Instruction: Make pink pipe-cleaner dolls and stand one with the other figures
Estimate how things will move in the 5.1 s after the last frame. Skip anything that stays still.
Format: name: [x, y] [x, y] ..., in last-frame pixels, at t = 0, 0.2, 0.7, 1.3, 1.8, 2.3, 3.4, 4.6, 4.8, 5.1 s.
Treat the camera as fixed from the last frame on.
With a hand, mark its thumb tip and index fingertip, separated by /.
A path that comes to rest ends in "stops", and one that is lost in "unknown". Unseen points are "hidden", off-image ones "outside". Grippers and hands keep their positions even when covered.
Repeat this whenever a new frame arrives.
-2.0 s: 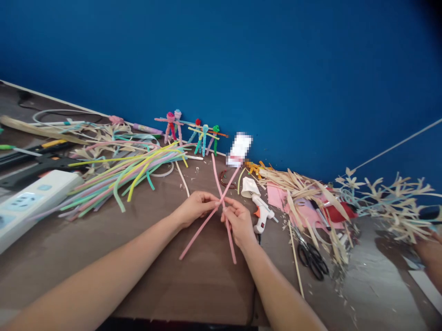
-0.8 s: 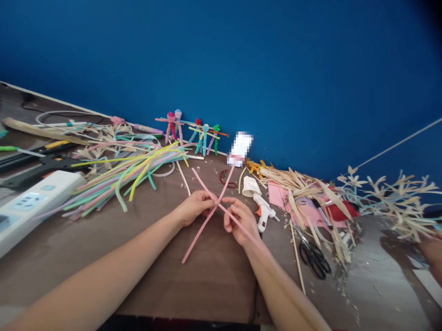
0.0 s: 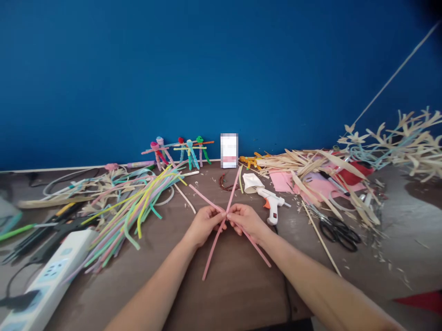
left hand: [228, 213]/[227, 215] [229, 217]/[227, 217] [229, 217]/[227, 218] [227, 217]/[225, 216] [226, 216]/[223, 215] [225, 219]/[223, 218] [228, 222]/[231, 226] [231, 217]/[226, 217] [227, 215]/[228, 219] [222, 222]/[226, 223]

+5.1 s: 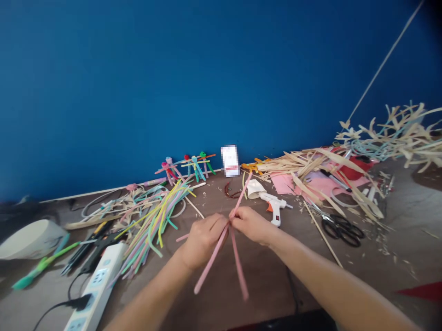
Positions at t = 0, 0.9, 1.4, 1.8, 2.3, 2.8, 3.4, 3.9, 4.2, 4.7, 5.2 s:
pink pipe cleaners twisted together: [229, 223] [233, 229] [234, 239] [233, 250] [198, 236] [216, 242] [231, 247] [231, 252] [232, 249] [232, 257] [231, 255]
left hand: [226, 229]/[229, 229] [235, 231]/[234, 231] [236, 241]/[237, 242] [234, 249]/[237, 252] [202, 238]/[202, 240] [218, 242]/[219, 244] [234, 248]/[237, 249] [233, 250]/[235, 256] [233, 252]/[236, 253] [234, 260]/[234, 264] [234, 260]/[234, 263]
right hand: [231, 222]/[232, 226] [233, 229]/[235, 230] [235, 240]/[235, 239] [235, 250]/[235, 250] [273, 242]/[277, 252] [338, 221]/[337, 211] [235, 248]/[231, 245] [235, 253]/[231, 258] [237, 250]/[233, 246] [237, 258]/[232, 258] [236, 256]/[232, 256]

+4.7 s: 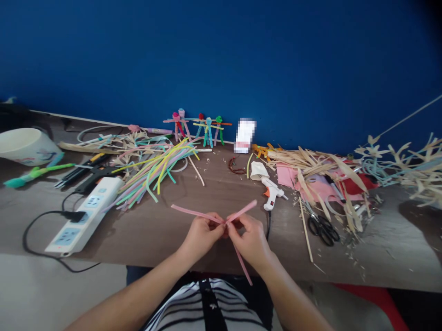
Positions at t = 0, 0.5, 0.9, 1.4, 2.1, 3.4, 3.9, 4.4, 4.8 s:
pink pipe cleaners twisted together: [226, 222] [226, 220] [225, 219] [227, 219] [227, 217] [232, 215] [234, 216] [227, 213] [227, 222]
left hand: [227, 225]/[226, 228] [228, 225]/[226, 227] [227, 221]/[230, 224] [225, 218]/[229, 224] [225, 218]/[228, 219] [227, 225]/[230, 227] [213, 207]/[228, 219] [220, 219]/[224, 217] [215, 223]/[223, 217]
right hand: [231, 224]/[226, 223] [231, 222]/[226, 221] [229, 221]/[227, 222] [229, 220]/[229, 225] [228, 224]/[227, 225] [230, 217]/[228, 222] [236, 218]/[231, 214] [242, 211]/[238, 194] [240, 223]/[234, 213]

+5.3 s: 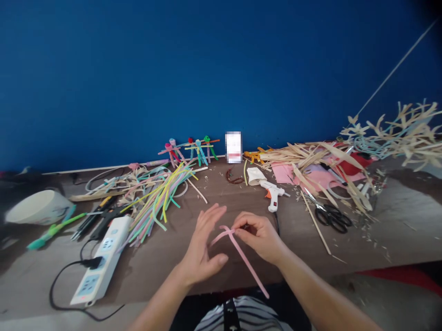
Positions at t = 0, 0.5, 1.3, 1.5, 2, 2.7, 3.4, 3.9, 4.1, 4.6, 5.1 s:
pink pipe cleaners twisted together: [230, 233] [225, 233] [216, 226] [216, 225] [214, 220] [225, 227] [229, 224] [224, 229] [222, 229] [221, 230] [224, 223]
left hand: [230, 254]/[227, 212] [232, 243]/[231, 212] [225, 229]/[228, 216] [226, 226]/[228, 221] [219, 219]/[222, 218] [232, 236]/[234, 232] [231, 231]/[232, 232] [232, 233]/[229, 235] [228, 234]/[225, 236] [218, 217]/[229, 232] [226, 220]/[232, 225]
right hand: [235, 231]/[232, 234] [230, 233]/[228, 235] [229, 236]/[222, 226] [229, 235]/[222, 225] [229, 237]/[218, 225] [230, 230]/[220, 221] [230, 224]/[227, 219] [227, 228]/[220, 217] [226, 230]/[217, 218] [229, 219]/[219, 209] [231, 216]/[220, 206]

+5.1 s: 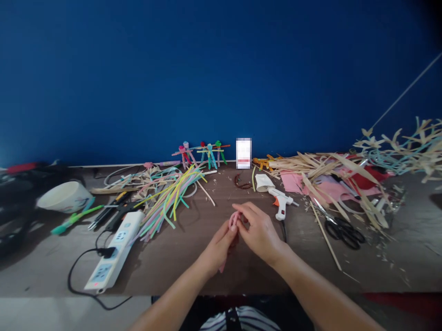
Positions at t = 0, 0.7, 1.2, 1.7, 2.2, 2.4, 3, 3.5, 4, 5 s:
pink pipe cleaners twisted together: [233, 225] [232, 223] [232, 221] [234, 222] [238, 223] [239, 226] [238, 233] [238, 234] [237, 225] [227, 219]
left hand: [235, 223]/[240, 229] [238, 224]/[242, 224] [235, 225]/[237, 221] [236, 229]/[236, 218] [239, 229]/[243, 226] [242, 232]/[247, 229] [238, 224]/[242, 233] [242, 231]/[245, 234] [241, 223]/[245, 225] [227, 211]/[229, 211]
right hand: [240, 219]/[230, 209] [238, 217]/[228, 212] [241, 219]/[236, 204] [239, 224]/[241, 219] [238, 228]/[239, 213] [237, 229]/[234, 221] [236, 223]/[236, 221] [235, 226]/[233, 219] [239, 221]/[238, 220] [235, 232]/[234, 245]

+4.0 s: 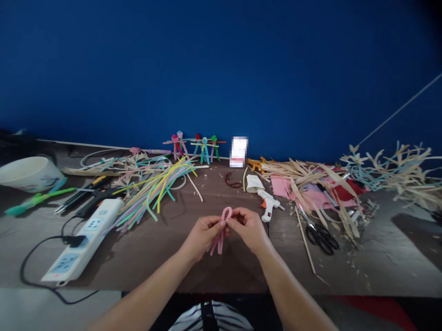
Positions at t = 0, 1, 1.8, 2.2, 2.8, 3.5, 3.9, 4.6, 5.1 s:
pink pipe cleaners twisted together: [224, 223] [215, 216] [226, 230] [229, 238] [220, 221] [227, 228] [222, 220] [227, 226] [227, 227]
left hand: [228, 222]/[232, 224] [216, 208]/[218, 208] [228, 233]/[228, 245] [230, 241]/[230, 253] [221, 225]/[221, 236] [224, 233]/[230, 236] [216, 227]/[224, 223] [219, 233]/[227, 220] [221, 233]/[229, 221]
right hand: [227, 220]/[225, 218] [221, 230]/[218, 243] [233, 225]/[230, 231] [236, 235]/[237, 240] [239, 223]/[235, 224] [232, 229]/[231, 236] [235, 231]/[232, 228] [227, 229]/[225, 237] [227, 229]/[224, 240]

